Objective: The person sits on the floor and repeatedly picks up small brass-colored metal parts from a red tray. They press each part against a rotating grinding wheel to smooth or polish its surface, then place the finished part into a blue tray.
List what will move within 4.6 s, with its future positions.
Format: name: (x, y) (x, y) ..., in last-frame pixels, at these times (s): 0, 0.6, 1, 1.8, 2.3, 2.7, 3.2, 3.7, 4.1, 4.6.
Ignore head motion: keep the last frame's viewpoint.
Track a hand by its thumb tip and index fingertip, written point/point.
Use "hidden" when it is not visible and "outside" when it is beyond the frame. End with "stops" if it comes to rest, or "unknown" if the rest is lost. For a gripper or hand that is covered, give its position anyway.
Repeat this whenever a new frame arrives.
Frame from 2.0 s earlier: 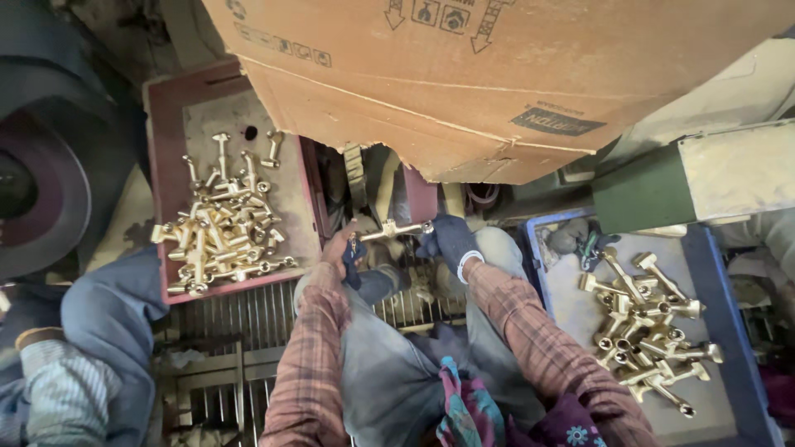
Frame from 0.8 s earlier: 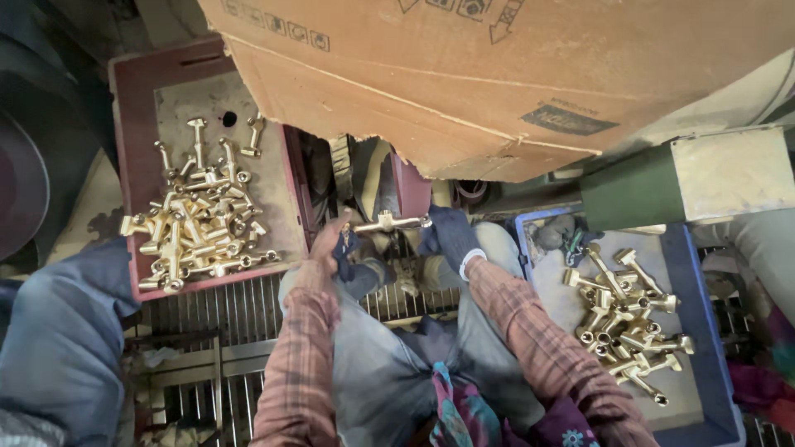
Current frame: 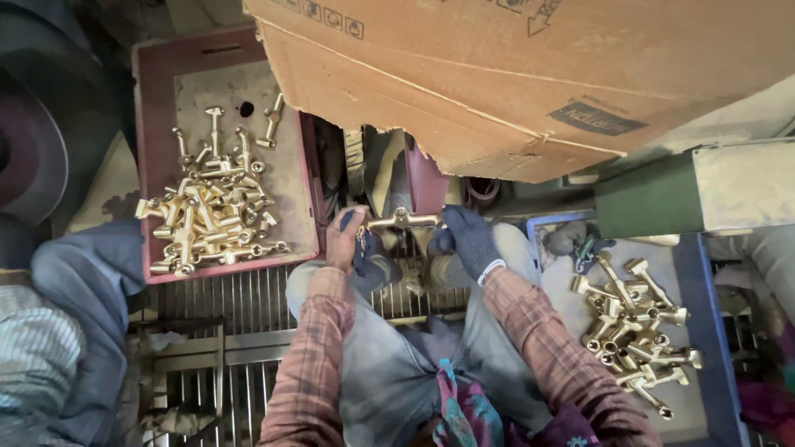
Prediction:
brass T-shaped pipe fitting: (401, 220) (430, 253) (429, 284) (409, 255) (449, 238) (441, 230) (439, 220) (443, 219) (450, 238) (440, 220)
left hand: (361, 211)/(365, 211) (396, 275)/(397, 262) (335, 305)/(297, 284) (340, 252)/(339, 248) (397, 220)/(396, 217) (384, 217)/(391, 221) (386, 213)/(393, 218) (397, 219)/(407, 225) (386, 229)/(395, 233) (386, 212)/(396, 216)
right hand: (447, 214)/(438, 219) (469, 230)/(447, 238) (367, 284)/(359, 281) (384, 244)/(379, 229) (481, 241)/(481, 219) (470, 231)/(471, 211) (463, 211)/(463, 215) (464, 206)/(463, 222) (479, 234)/(478, 223) (462, 216)/(463, 212)

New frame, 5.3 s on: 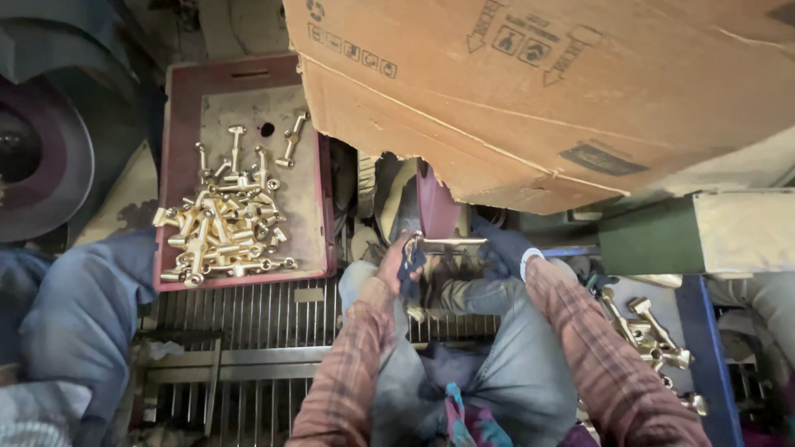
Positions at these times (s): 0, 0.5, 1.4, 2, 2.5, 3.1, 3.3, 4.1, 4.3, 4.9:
brass T-shaped pipe fitting: (452, 242) (436, 274) (410, 241) (412, 258) (409, 240) (403, 255) (345, 242) hidden hidden hidden
left hand: (407, 231)/(420, 242) (404, 277)/(391, 261) (378, 230)/(375, 238) (376, 257)/(368, 245) (377, 233)/(374, 232) (367, 246)/(366, 241) (325, 224)/(311, 214) (341, 311)/(311, 303) (354, 309)/(327, 302) (372, 292)/(350, 284)
right hand: (479, 229)/(476, 239) (486, 272)/(476, 245) (453, 234)/(445, 237) (460, 258)/(449, 243) (453, 237)/(443, 235) (447, 239)/(441, 264) (452, 284)/(442, 298) (590, 436)/(599, 413) (586, 442)/(594, 414) (621, 395)/(635, 383)

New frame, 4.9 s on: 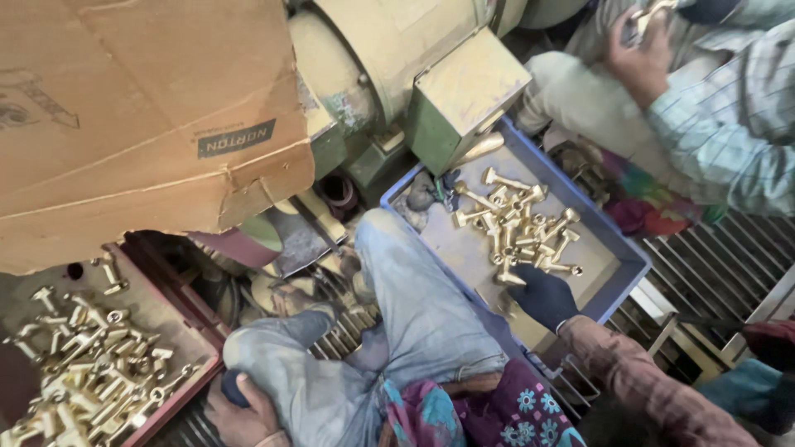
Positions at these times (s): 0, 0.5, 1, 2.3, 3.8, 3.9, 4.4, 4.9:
brass T-shaped pipe fitting: (508, 261) (366, 282) (318, 268) (308, 258) (313, 257) (311, 258) (312, 253) (311, 302)
left hand: (245, 367)/(221, 374) (272, 325)/(289, 312) (250, 296)/(258, 291) (254, 280)/(267, 279) (249, 287)/(255, 284) (252, 285)/(260, 282) (263, 273)/(279, 272) (260, 346)/(245, 330)
right hand: (510, 285)/(515, 267) (404, 280)/(400, 255) (336, 266)/(329, 244) (307, 240)/(315, 246) (317, 254)/(315, 234) (311, 251)/(313, 236) (301, 232)/(313, 240) (345, 288)/(330, 275)

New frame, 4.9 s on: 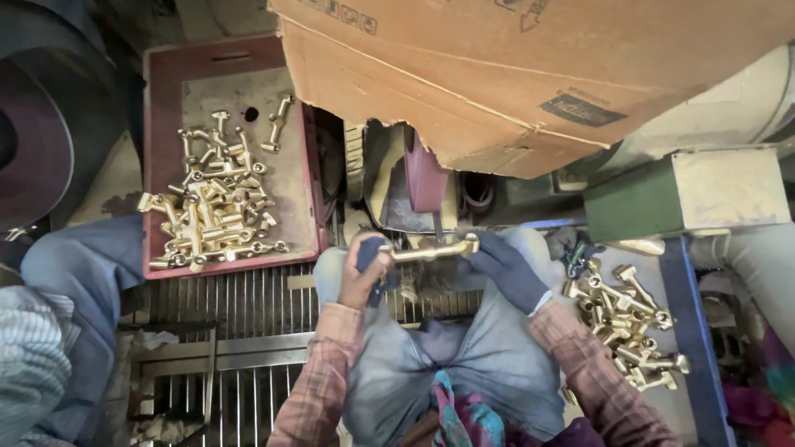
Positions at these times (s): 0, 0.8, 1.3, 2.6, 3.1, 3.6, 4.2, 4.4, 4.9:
brass T-shaped pipe fitting: (430, 252) (403, 216) (403, 214) (406, 228) (403, 217) (403, 207) (422, 249) (444, 249) (443, 216)
left hand: (385, 259)/(379, 239) (360, 207)/(361, 205) (362, 207)/(361, 202) (361, 228)/(358, 219) (364, 213)/(360, 201) (364, 201)/(369, 203) (383, 246)/(384, 244) (382, 230)/(384, 226) (391, 205)/(397, 205)
right hand: (478, 260)/(469, 241) (444, 215)/(438, 202) (444, 210)/(441, 199) (455, 227)/(445, 216) (447, 215)/(439, 201) (444, 195)/(440, 208) (450, 245)/(452, 231) (475, 236)/(475, 233) (470, 212)/(472, 199)

